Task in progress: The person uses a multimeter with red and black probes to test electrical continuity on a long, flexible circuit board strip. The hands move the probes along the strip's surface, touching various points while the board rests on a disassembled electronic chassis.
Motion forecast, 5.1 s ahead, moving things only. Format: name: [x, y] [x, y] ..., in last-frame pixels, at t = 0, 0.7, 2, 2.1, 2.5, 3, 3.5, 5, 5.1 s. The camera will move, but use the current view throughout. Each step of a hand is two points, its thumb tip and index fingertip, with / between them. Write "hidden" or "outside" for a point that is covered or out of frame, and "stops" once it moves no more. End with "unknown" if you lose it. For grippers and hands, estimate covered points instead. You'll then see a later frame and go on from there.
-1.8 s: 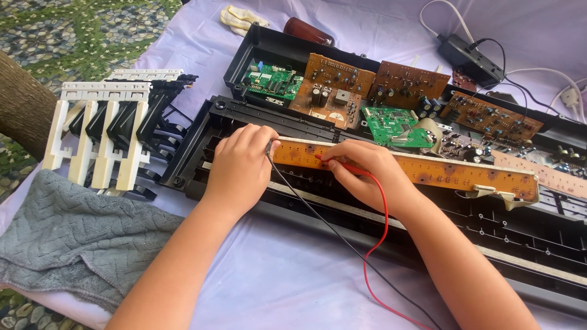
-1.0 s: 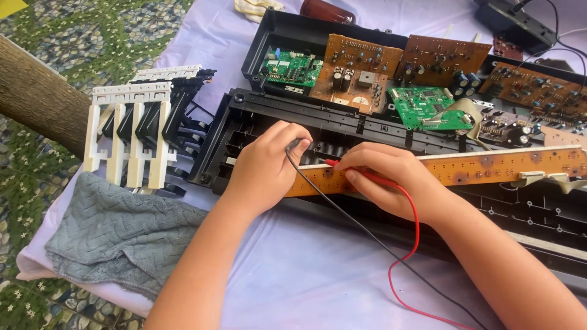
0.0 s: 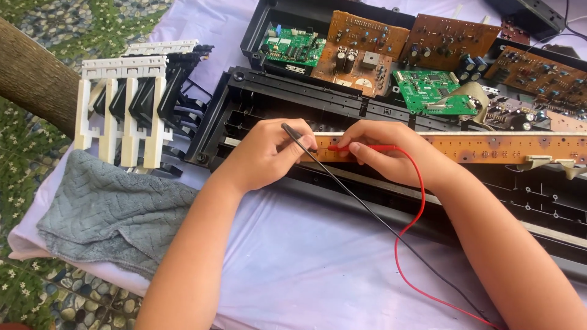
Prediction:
red multimeter probe: [353, 148] [358, 151] [347, 157] stops
black multimeter probe: [293, 134] [286, 124] [290, 130] [291, 130] [289, 128] [289, 130] stops
left hand: [311, 132]/[313, 148] [297, 119]/[303, 133] [303, 129]/[307, 136] [303, 129]/[307, 136] [304, 129]/[308, 134] [302, 132]/[306, 134] [301, 132]/[306, 133] [303, 134]/[308, 137] [304, 135]/[308, 138]
right hand: [351, 146]/[339, 150] [356, 148]/[344, 152] [346, 155]/[333, 153] [345, 154]/[333, 152] [345, 156]/[335, 155] [344, 156]/[334, 155] [343, 156]/[335, 156] [342, 160]/[334, 161] [342, 159]/[336, 161]

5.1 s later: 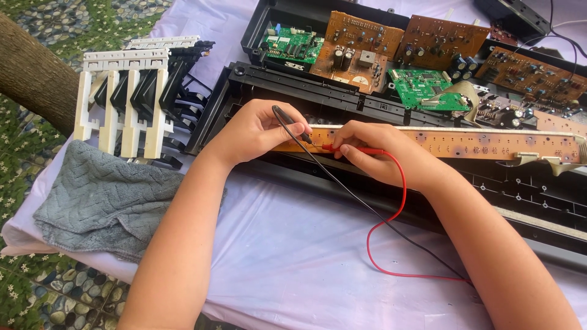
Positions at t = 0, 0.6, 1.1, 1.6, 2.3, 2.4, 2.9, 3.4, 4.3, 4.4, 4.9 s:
black multimeter probe: [292, 124] [291, 122] [292, 121] [293, 122] [293, 122] [294, 122] [293, 124] [284, 126] [275, 129] stops
left hand: [305, 125]/[309, 128] [305, 124]/[309, 127] [305, 125]/[309, 127] [304, 127]/[309, 128] [305, 127]/[309, 129] [305, 127]/[310, 128] [306, 128]/[310, 130] [296, 131]/[300, 131] [291, 138]/[295, 134] stops
right hand: [342, 148]/[336, 150] [342, 147]/[334, 149] [340, 148]/[333, 149] [340, 149]/[334, 151] [340, 149]/[335, 150] [339, 150]/[334, 150] [342, 148]/[333, 148] [335, 152]/[327, 146] stops

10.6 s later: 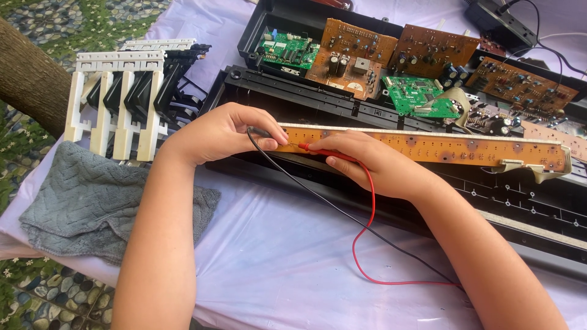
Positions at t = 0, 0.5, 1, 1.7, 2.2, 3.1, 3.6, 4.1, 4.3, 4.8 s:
red multimeter probe: [324, 151] [324, 151] [323, 152] [323, 152] [323, 151] [324, 151] [323, 152] [323, 151] [323, 151] [344, 134]
left hand: [281, 148]/[286, 140] [279, 148]/[285, 140] [279, 147]/[286, 139] [277, 147]/[285, 140] [277, 146]/[287, 136] [279, 142]/[287, 131] [281, 140]/[289, 131] [286, 142]/[291, 137] [287, 139]/[293, 135] [283, 133]/[288, 131]
right hand: [324, 158]/[307, 149] [324, 159]/[307, 149] [326, 159]/[308, 150] [325, 159]/[307, 150] [326, 160]/[308, 149] [326, 159]/[317, 154] [325, 160]/[318, 156] [325, 159]/[316, 154] [326, 159]/[315, 154] [349, 139]/[336, 137]

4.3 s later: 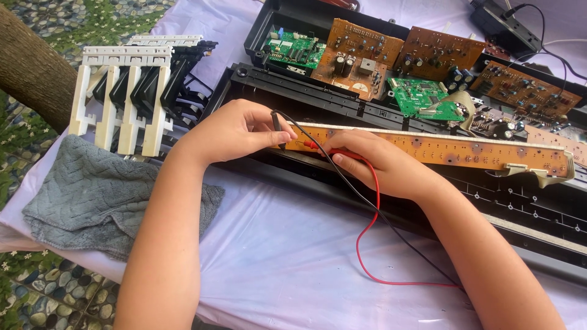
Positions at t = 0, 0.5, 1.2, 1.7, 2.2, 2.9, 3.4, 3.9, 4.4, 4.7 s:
long orange circuit board strip: [415, 148] [421, 147] [414, 147] [426, 145] [427, 143] [442, 166] [441, 167] [458, 167] [448, 165] [453, 169]
red multimeter probe: [329, 150] [352, 133] [410, 139] [414, 142] [430, 140] [434, 157] [427, 159] [424, 165] [352, 138] [347, 149]
black multimeter probe: [278, 129] [278, 123] [277, 117] [276, 117] [253, 108] [298, 124] [306, 125] [309, 123] [293, 121] [284, 138]
left hand: [294, 137]/[299, 134] [290, 131]/[295, 130] [288, 122]/[294, 124] [288, 119]/[296, 122] [266, 109]/[275, 113] [311, 125]/[317, 128] [319, 120]/[326, 125] [319, 121]/[331, 121] [305, 116]/[314, 118] [292, 132]/[302, 136]
right hand: [333, 158]/[321, 153] [356, 139]/[343, 136] [394, 159]/[403, 129] [407, 164]/[418, 138] [409, 138]/[433, 135] [418, 162]/[435, 156] [406, 159]/[429, 149] [427, 145]/[383, 154] [372, 103]/[352, 137] [348, 114]/[343, 147]

